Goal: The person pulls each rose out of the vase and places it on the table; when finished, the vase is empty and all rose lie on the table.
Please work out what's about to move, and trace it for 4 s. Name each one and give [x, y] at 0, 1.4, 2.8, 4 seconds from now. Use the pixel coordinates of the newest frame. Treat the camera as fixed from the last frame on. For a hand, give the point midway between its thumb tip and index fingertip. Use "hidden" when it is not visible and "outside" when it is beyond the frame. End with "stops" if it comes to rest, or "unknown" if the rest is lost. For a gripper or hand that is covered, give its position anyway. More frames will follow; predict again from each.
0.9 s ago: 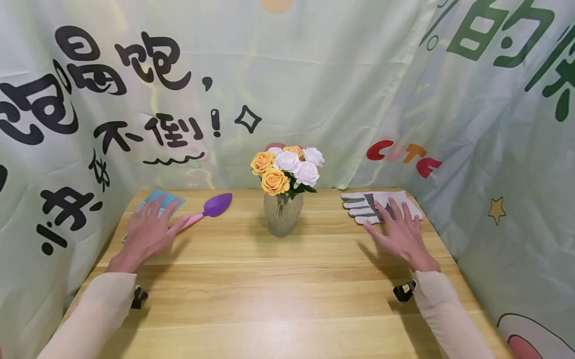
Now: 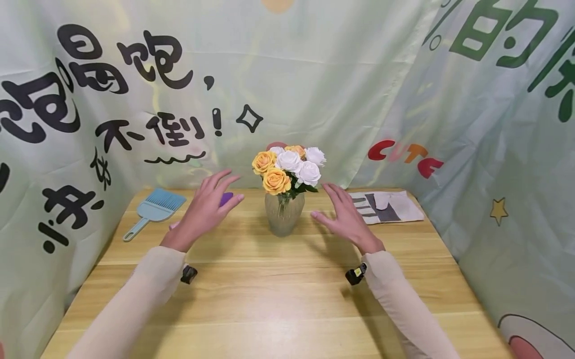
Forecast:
yellow rose: [263, 163] [262, 157] [249, 139] [252, 136]
yellow rose: [276, 181] [276, 181] [257, 168] [274, 179]
left hand: [245, 186] [267, 169] [260, 158] [265, 154]
right hand: [322, 198] [301, 205] stops

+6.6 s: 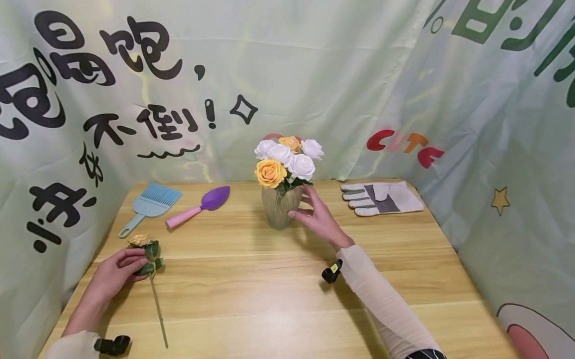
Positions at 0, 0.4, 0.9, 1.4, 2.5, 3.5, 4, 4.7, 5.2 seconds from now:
yellow rose: [270, 174] [270, 174] [270, 174] [270, 174] [270, 174] [269, 170] [234, 130] [171, 140] [186, 202]
left hand: [149, 257] [147, 256] [147, 255] [141, 250] [240, 192] [277, 183] [253, 149] [195, 166] [202, 224]

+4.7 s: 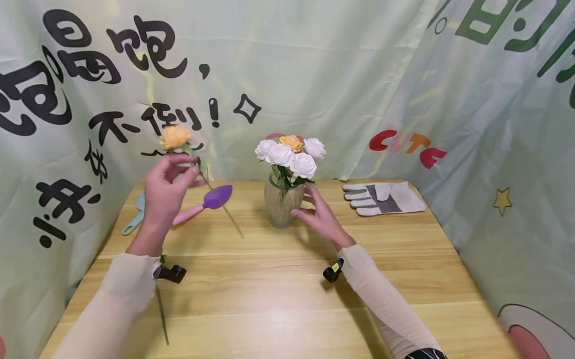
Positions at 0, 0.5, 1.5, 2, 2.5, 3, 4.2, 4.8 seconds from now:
yellow rose: [176, 138] [190, 200] [199, 225] [213, 220] stops
white rose: [264, 150] [264, 150] [264, 150] [264, 150] [264, 150] [264, 150] [218, 101] [213, 85]
left hand: [199, 164] [205, 222] [210, 245] [206, 239] [222, 200] [265, 169] [241, 120] [234, 109]

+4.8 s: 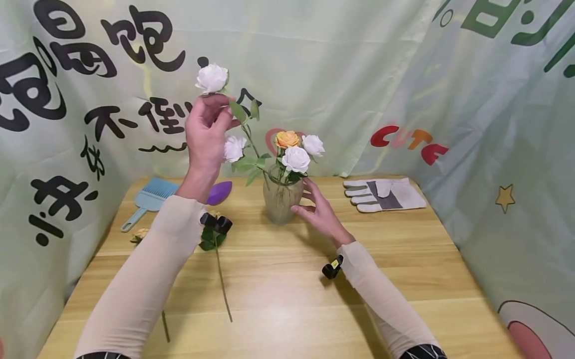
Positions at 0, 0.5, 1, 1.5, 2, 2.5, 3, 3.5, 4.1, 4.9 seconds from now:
white rose: [212, 79] [242, 88] [188, 63] [191, 131] [236, 193] [246, 210] [248, 217] stops
left hand: [234, 104] [257, 112] [211, 89] [207, 151] [246, 211] [258, 228] [259, 237] [251, 236] [263, 185] [277, 187]

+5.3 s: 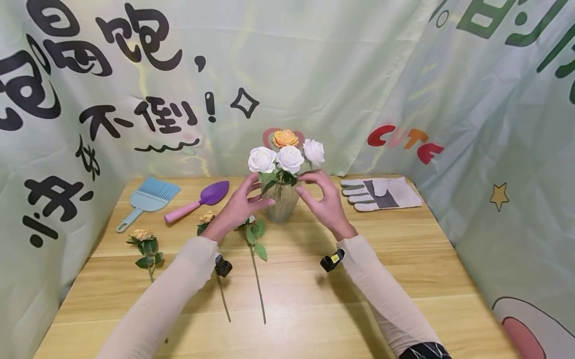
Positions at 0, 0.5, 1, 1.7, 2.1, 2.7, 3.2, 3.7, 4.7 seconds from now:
white rose: [314, 152] [300, 151] [296, 144] [295, 150] [316, 135] [327, 120] [307, 144] [307, 144] [328, 120]
white rose: [289, 160] [279, 156] [275, 151] [271, 156] [299, 143] [307, 121] [291, 150] [279, 163] [279, 163]
right hand: [302, 184] [285, 181] [284, 174] [289, 176] [298, 160] [305, 141] [298, 163] [313, 163] [317, 139]

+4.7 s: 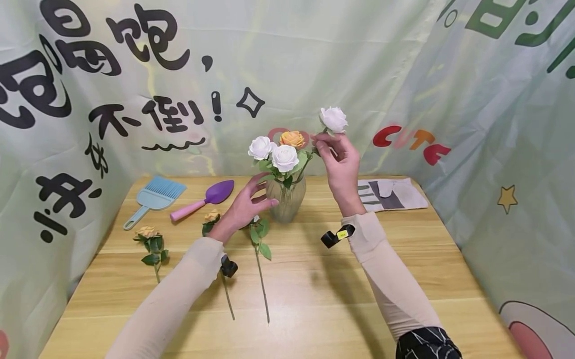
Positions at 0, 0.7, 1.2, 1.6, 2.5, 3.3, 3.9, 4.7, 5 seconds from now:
white rose: [333, 120] [417, 77] [393, 132] [351, 192] [327, 217] [322, 216] stops
white rose: [285, 159] [285, 159] [285, 159] [285, 159] [285, 159] [285, 159] [285, 159] [297, 148] [330, 121]
right hand: [323, 139] [388, 100] [380, 156] [351, 213] [329, 234] [337, 210] [300, 184] [295, 168] [320, 145]

